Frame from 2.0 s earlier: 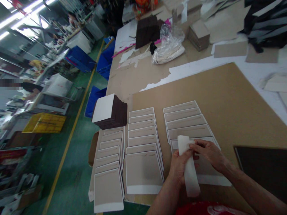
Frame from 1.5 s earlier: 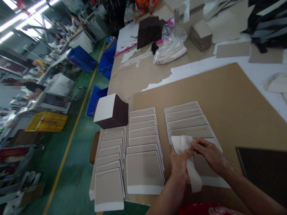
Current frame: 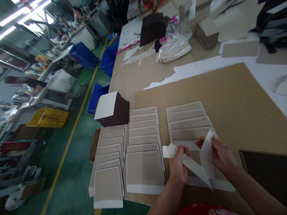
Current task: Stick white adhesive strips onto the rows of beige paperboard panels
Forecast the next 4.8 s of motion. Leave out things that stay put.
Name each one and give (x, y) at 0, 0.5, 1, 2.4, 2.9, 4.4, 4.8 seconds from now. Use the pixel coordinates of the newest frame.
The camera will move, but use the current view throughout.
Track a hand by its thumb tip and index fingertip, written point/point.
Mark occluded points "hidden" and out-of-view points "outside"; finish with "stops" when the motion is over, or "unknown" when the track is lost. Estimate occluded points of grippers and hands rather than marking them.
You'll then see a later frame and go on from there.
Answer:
bunch of white adhesive strips: (186, 161) (178, 164) (177, 161) (179, 148) (179, 146) (175, 154) (188, 163)
white adhesive strip: (207, 156) (200, 152) (196, 148) (194, 139) (194, 136) (192, 133) (192, 133)
left hand: (183, 147)/(182, 149) (180, 145)/(177, 148) (177, 142)/(176, 147) (180, 150)/(175, 135) (179, 149)/(175, 134) (179, 143)/(174, 137) (194, 145)/(192, 149)
right hand: (206, 138)/(204, 139) (186, 139)/(189, 143) unknown

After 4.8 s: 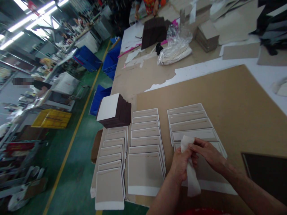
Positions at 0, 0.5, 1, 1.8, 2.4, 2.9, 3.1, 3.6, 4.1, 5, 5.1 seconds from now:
bunch of white adhesive strips: (189, 164) (191, 164) (180, 159) (182, 152) (176, 147) (181, 139) (180, 137) stops
white adhesive strip: hidden hidden (211, 151) (194, 144) (212, 134) (191, 127) (189, 126) (189, 127) (189, 126) (189, 124) (189, 124)
left hand: (194, 147)/(193, 151) (198, 148)/(194, 149) (188, 146)/(184, 150) (184, 137)/(181, 143) (181, 143)/(182, 147) (180, 139)/(183, 132) (179, 138)/(182, 132) (180, 140)/(181, 134) (181, 137)/(181, 134) (178, 139)/(180, 134) (178, 138)/(180, 134)
right hand: (188, 143)/(190, 148) (191, 146)/(191, 147) (208, 133)/(209, 136) (195, 141)/(198, 146) (205, 130)/(209, 134) unknown

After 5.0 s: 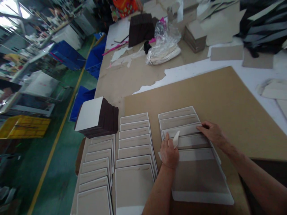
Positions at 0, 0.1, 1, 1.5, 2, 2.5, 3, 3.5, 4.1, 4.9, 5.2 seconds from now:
bunch of white adhesive strips: (173, 144) (173, 144) (169, 144) (175, 173) (184, 196) (190, 183) (185, 165) (177, 157) (171, 149) (171, 134) (171, 133)
white adhesive strip: hidden hidden hidden hidden hidden hidden hidden (192, 175) (185, 127) (177, 122) (176, 122)
left hand: (171, 147)/(173, 141) (171, 146)/(173, 141) (171, 145)/(171, 139) (175, 165)/(177, 164) (198, 196)/(190, 179) (195, 171)/(191, 160) (190, 152)/(185, 147) (192, 155)/(186, 145) (179, 143)/(175, 143) (168, 134)/(170, 129) (168, 134)/(164, 124)
right hand: (197, 126)/(199, 129) (197, 126)/(199, 128) (204, 127)/(204, 125) (184, 158)/(185, 159) (195, 182)/(194, 166) (190, 157)/(190, 161) (186, 150)/(187, 150) (188, 146)/(190, 150) (180, 123)/(183, 126) (168, 121)/(172, 123) (168, 122)/(172, 124)

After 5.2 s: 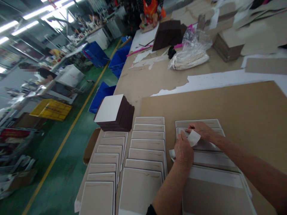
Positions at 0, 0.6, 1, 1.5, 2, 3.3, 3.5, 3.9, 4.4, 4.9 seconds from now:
bunch of white adhesive strips: (188, 143) (187, 142) (188, 141) (187, 140) (187, 140) (189, 151) (189, 150) (193, 152) (189, 142) (185, 136)
white adhesive strip: hidden hidden hidden hidden hidden hidden hidden (206, 151) (232, 132) (206, 122)
left hand: (185, 144)/(182, 132) (186, 145)/(181, 131) (184, 143)/(181, 131) (182, 141)/(180, 130) (182, 142)/(181, 131) (195, 139)/(191, 140) unknown
right hand: (186, 130)/(190, 133) (185, 130)/(189, 133) (211, 134)/(211, 133) (215, 130)/(217, 129) (222, 128)/(224, 126) (196, 154)/(196, 151) (195, 154)/(195, 156) (201, 145)/(201, 151) (221, 122)/(218, 127) (199, 115)/(198, 118)

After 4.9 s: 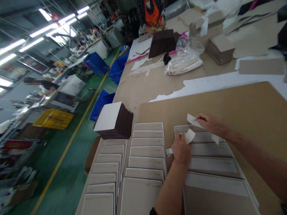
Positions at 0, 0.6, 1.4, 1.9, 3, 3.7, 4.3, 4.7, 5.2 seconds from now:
white adhesive strip: (204, 126) (194, 129) (194, 125) (200, 128) (199, 138) (198, 133) (196, 133) stops
left hand: (184, 142)/(186, 137) (183, 142)/(185, 139) (184, 143)/(181, 133) (186, 143)/(181, 133) (187, 150)/(185, 141) (185, 147)/(186, 142) (185, 148)/(183, 136) (184, 148)/(184, 139) (184, 147)/(184, 142)
right hand: (196, 120)/(195, 123) (184, 127)/(186, 129) (186, 122)/(188, 124) (192, 125)/(194, 128) (194, 131)/(194, 134) (185, 131)/(191, 134) (186, 131)/(189, 133) stops

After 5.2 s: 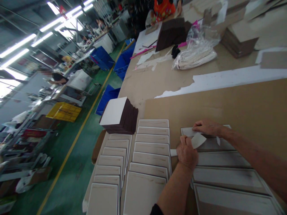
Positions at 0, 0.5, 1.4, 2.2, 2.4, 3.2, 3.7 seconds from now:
bunch of white adhesive strips: (191, 145) (191, 145) (191, 144) (190, 144) (190, 143) (186, 146) outside
left hand: (190, 146)/(191, 140) (191, 147)/(189, 134) (189, 148)/(188, 134) (189, 148)/(188, 133) (188, 147)/(188, 133) (186, 148)/(187, 140) outside/(202, 213)
right hand: (193, 129)/(194, 132) (193, 129)/(195, 132) (223, 130)/(224, 133) (230, 127)/(230, 124) (220, 131)/(217, 129) outside/(280, 167) outside

